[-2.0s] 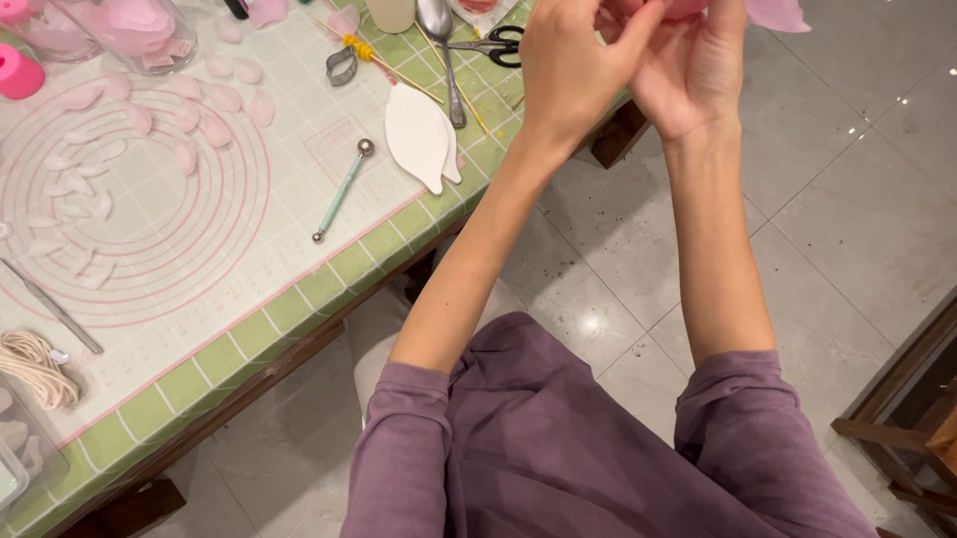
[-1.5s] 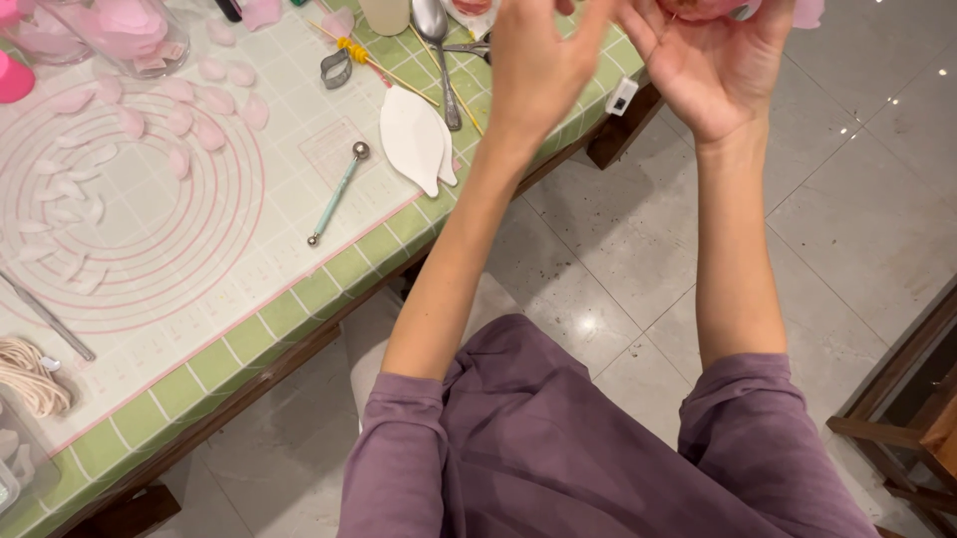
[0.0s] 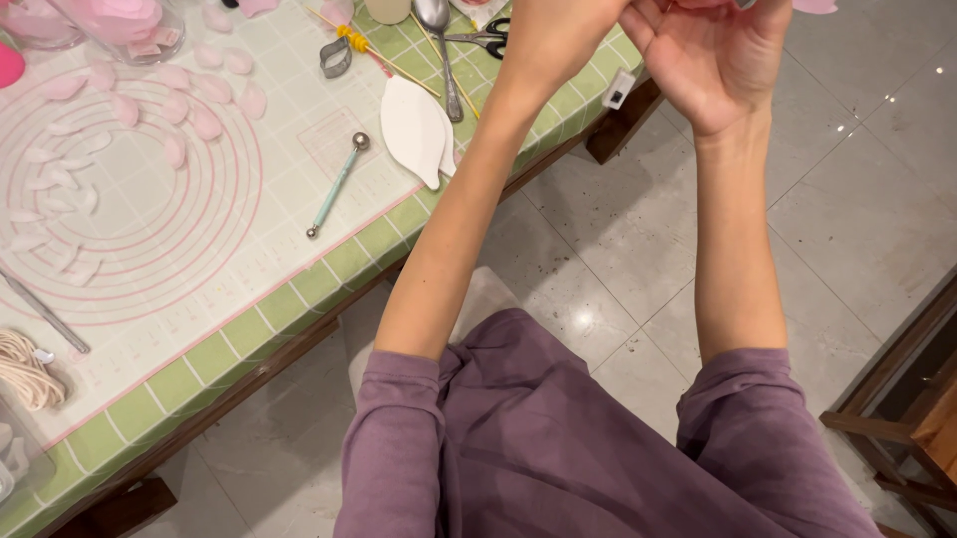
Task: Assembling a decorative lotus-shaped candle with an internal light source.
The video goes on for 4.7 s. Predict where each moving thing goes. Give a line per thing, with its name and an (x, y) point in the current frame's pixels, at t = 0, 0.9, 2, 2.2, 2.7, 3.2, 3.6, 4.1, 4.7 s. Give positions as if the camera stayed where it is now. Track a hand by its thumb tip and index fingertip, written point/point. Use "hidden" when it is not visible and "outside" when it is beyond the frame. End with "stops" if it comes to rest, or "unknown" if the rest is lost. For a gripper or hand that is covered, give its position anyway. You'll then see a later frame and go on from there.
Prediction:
pink lotus flower candle: (715, 3) (707, 6) (694, 6) (695, 5) (689, 5) (690, 3) (673, 1) (642, 1) (679, 3)
right hand: outside/(716, 2) outside/(704, 4) outside outside outside outside outside (646, 24)/outside (660, 13)/outside

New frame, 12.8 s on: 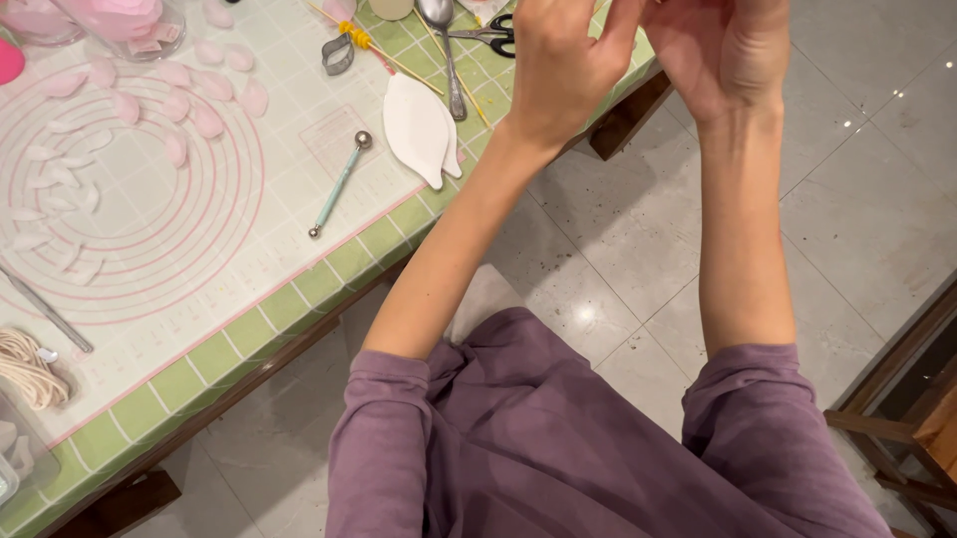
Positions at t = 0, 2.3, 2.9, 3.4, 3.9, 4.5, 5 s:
pink lotus flower candle: hidden hidden hidden hidden (743, 4) (627, 52) (637, 86)

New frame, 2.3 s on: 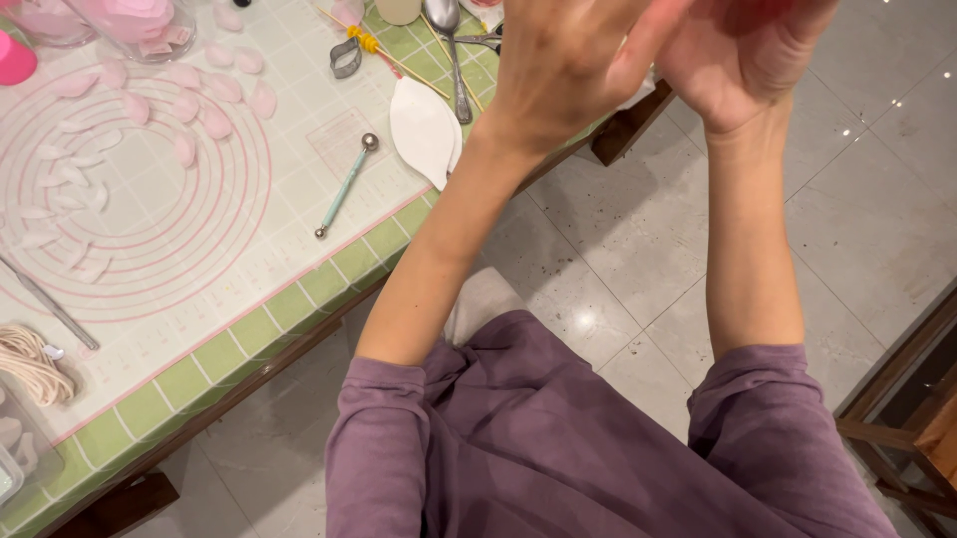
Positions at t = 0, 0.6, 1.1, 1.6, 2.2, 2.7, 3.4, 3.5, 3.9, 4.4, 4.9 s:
pink lotus flower candle: hidden hidden hidden (749, 9) (631, 56) (640, 89) (653, 105) (653, 105) (656, 104) (677, 91) (754, 116)
right hand: outside outside outside/(699, 5) unknown

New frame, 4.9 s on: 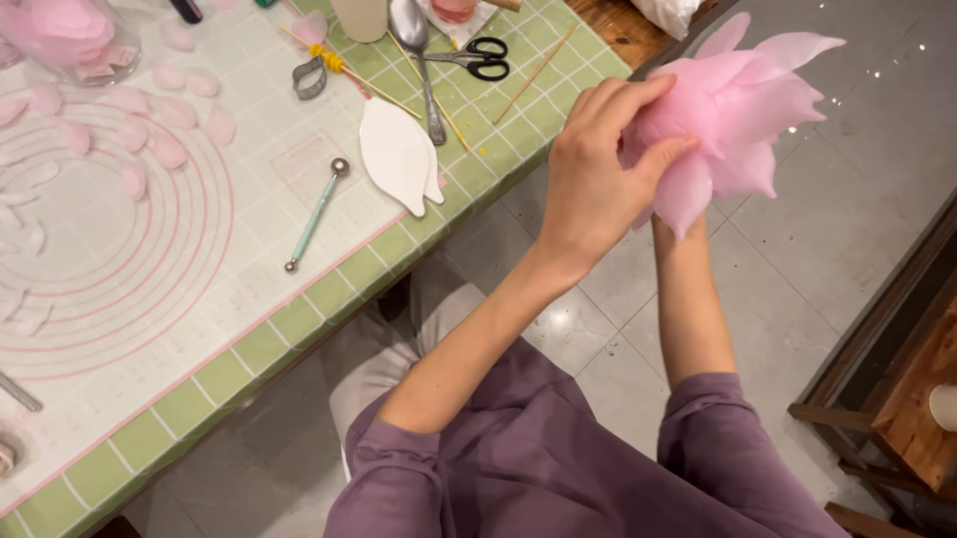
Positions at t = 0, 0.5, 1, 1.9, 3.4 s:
pink lotus flower candle: (718, 117) (714, 103) (747, 115) (729, 105) (743, 109)
left hand: (687, 141)/(663, 86) (684, 126)/(674, 68) (683, 132)/(687, 58) (656, 109)/(702, 46) (652, 121)/(688, 69)
right hand: (691, 93)/(666, 71) (678, 104)/(657, 67) (699, 115)/(682, 81) (634, 93)/(648, 59) (665, 106)/(667, 70)

